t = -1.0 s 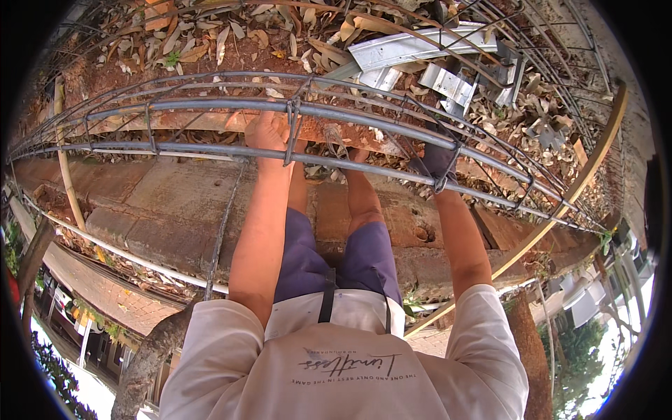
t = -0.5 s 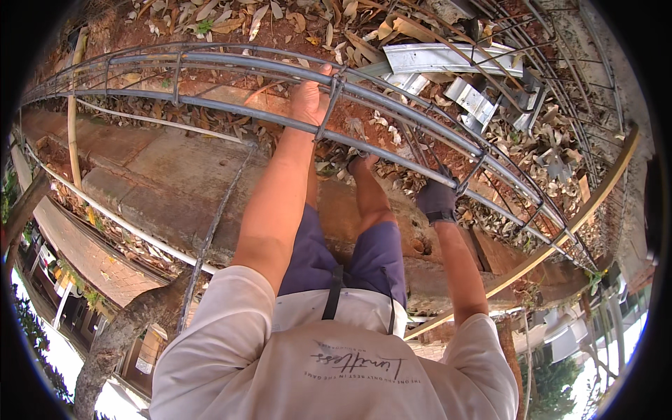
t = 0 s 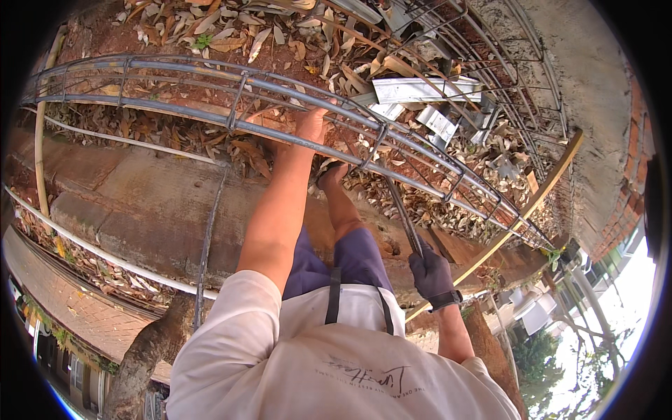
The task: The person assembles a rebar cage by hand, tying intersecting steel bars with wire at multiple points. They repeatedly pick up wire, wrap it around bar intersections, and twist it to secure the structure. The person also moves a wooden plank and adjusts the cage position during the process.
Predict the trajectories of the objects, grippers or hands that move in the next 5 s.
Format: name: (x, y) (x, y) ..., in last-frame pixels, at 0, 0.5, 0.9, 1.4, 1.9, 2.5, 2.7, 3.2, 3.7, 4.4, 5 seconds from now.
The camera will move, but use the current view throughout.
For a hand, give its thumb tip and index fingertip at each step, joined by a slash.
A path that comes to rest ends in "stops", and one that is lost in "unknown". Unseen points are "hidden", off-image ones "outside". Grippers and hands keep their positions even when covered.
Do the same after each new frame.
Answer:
long steel pincer pliers: (401, 210) (383, 167) (373, 166) (378, 167) (375, 168) (373, 164) (372, 165) (380, 166) (371, 162) (383, 164) (408, 177)
left hand: (331, 100)/(325, 96) (340, 107)/(341, 108) (344, 109)/(342, 108) (338, 108)/(339, 107) (334, 106)/(335, 104) (337, 107)/(339, 106) (341, 108)/(342, 108) (344, 105)/(337, 104) (344, 110)/(329, 107) (341, 118)/(335, 112) (413, 148)/(414, 156)
right hand: (415, 258)/(416, 239) (399, 211)/(403, 187) (394, 212)/(398, 185) (397, 209)/(407, 200) (385, 219)/(393, 201) (393, 203)/(402, 194) (392, 208)/(404, 202) (387, 214)/(408, 184) (378, 211)/(385, 215) (399, 199)/(415, 211) (408, 205)/(431, 186)

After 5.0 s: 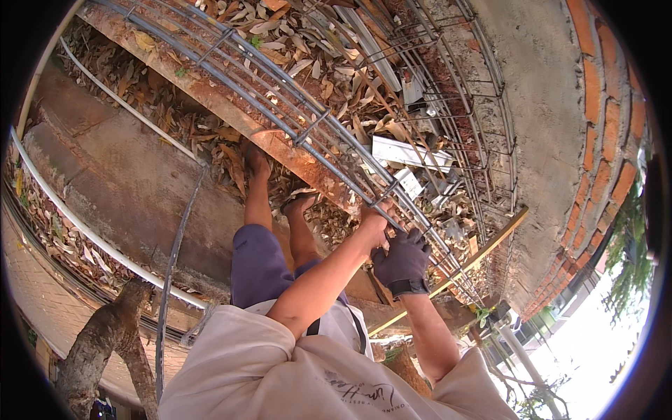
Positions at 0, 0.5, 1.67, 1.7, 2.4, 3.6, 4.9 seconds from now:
long steel pincer pliers: (386, 220) (381, 235) (360, 218) (362, 221) (339, 248) (297, 185) (450, 248)
left hand: (391, 199)/(390, 205) (382, 191)/(386, 191) (369, 198)/(372, 200) (370, 198)/(373, 201) (309, 222)/(314, 217) (257, 191)/(266, 184) unknown
right hand: (383, 242)/(402, 231) (384, 238)/(381, 250) (364, 245)/(362, 259) (363, 246)/(362, 260) (364, 293)/(359, 298) (275, 202)/(285, 174) (403, 227)/(397, 214)

